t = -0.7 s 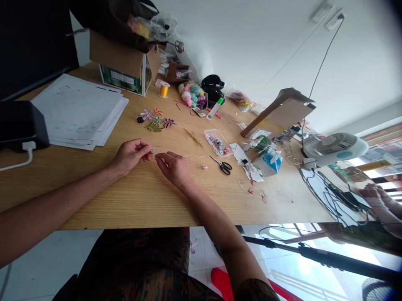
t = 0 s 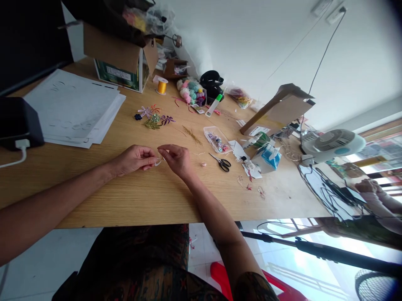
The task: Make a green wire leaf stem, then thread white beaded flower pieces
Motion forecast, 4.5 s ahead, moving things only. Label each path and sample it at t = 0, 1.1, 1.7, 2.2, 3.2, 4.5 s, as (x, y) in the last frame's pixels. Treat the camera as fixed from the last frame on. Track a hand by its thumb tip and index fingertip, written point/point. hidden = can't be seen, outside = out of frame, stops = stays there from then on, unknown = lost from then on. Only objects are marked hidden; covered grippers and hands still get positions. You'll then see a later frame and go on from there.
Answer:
wire stem with white beaded flower: (158, 161) (156, 156) (151, 151) (156, 154) (153, 152) (153, 151)
left hand: (160, 162)/(156, 164) (156, 154)/(155, 158) (150, 149)/(147, 152) (156, 153)/(155, 156) (154, 150)/(152, 153) (154, 149)/(152, 153)
right hand: (159, 149)/(156, 151) (159, 150)/(157, 152) (155, 155)/(152, 156) (155, 153)/(153, 155) (151, 154)/(151, 159) (151, 152)/(152, 154)

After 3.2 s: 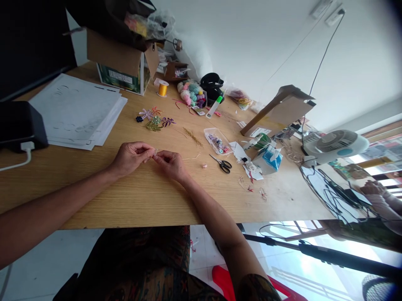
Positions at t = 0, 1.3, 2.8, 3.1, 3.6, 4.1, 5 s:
right hand: (152, 156)/(152, 160) (152, 153)/(153, 156) (155, 159)/(153, 160) (159, 153)/(156, 154) (152, 158)/(149, 161) (156, 158)/(152, 160) (157, 154)/(155, 152)

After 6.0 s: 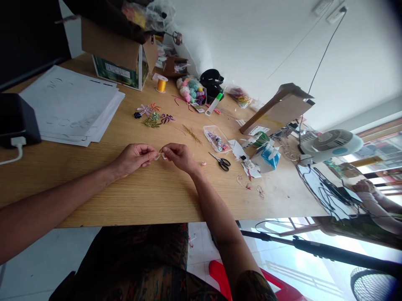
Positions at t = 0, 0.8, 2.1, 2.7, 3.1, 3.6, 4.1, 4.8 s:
wire stem with white beaded flower: (159, 156) (159, 157) (152, 149) (159, 151) (159, 154) (154, 152) stops
left hand: (159, 155)/(157, 158) (159, 157)/(159, 159) (154, 146)/(152, 150) (156, 150)/(151, 154) (156, 154)/(153, 156) stops
right hand: (161, 148)/(161, 155) (154, 155)/(156, 161) (148, 152)/(149, 144) (157, 147)/(158, 151) (162, 151)/(160, 153) (156, 152)/(153, 155) (154, 151)/(157, 156) (158, 150)/(156, 154)

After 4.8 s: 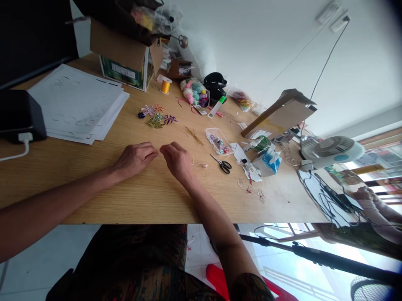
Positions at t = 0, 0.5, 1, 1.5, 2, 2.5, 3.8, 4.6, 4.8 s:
left hand: (158, 153)/(158, 157) (156, 146)/(153, 151) (161, 153)/(159, 154) (158, 148)/(155, 150) (158, 147)/(154, 150) (157, 148)/(154, 150) (162, 152)/(159, 155) stops
right hand: (161, 150)/(158, 154) (154, 152)/(154, 156) (155, 155)/(155, 161) (153, 154)/(155, 152) (157, 149)/(159, 151) (155, 153)/(154, 155) (159, 146)/(160, 151) stops

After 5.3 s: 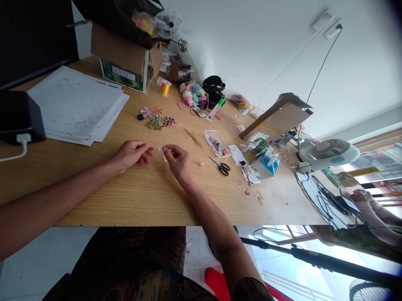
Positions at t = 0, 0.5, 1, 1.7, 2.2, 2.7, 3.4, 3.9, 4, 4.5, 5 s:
wire stem with white beaded flower: (161, 152) (158, 151) (158, 153) (158, 152) (158, 155) (156, 150) (153, 153) (157, 160) (157, 162) (153, 151) (154, 155)
left hand: (155, 146)/(153, 150) (159, 149)/(157, 149) (160, 152)/(157, 153) (159, 153)/(156, 152) (159, 155)/(156, 159) (158, 149)/(155, 150) (158, 150)/(153, 152) (161, 159)/(156, 162) (161, 161)/(157, 164) (155, 151)/(154, 151) (158, 152)/(156, 153)
right hand: (163, 147)/(162, 151) (160, 149)/(159, 152) (158, 150)/(157, 152) (158, 150)/(157, 151) (158, 150)/(157, 150) (156, 149)/(156, 156) (151, 154)/(154, 158) (160, 150)/(160, 152) (157, 151)/(159, 153) (154, 157)/(153, 160) (157, 154)/(155, 156)

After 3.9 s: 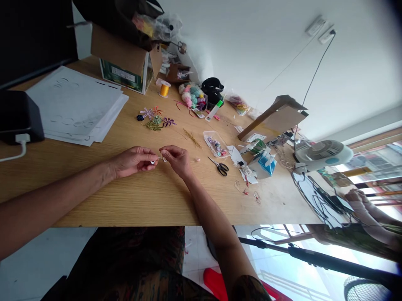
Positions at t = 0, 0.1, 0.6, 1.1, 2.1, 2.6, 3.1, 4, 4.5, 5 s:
wire stem with white beaded flower: (157, 160) (157, 162) (153, 152) (154, 155) (154, 153) (153, 155) (162, 158) (157, 154) (157, 154) (153, 154)
left hand: (161, 159)/(156, 162) (161, 161)/(157, 164) (154, 151)/(153, 151) (158, 152)/(156, 153) (155, 152)/(153, 154) (157, 151)/(154, 152) (159, 157)/(158, 158) (158, 154)/(156, 155) (157, 155)/(155, 157) (156, 150)/(153, 152)
right hand: (160, 150)/(159, 152) (157, 151)/(159, 154) (154, 157)/(152, 160) (156, 154)/(154, 157) (155, 157)/(153, 158) (156, 155)/(155, 157) (163, 149)/(161, 152) (160, 152)/(158, 154) (159, 153)/(156, 155) (154, 158)/(151, 159)

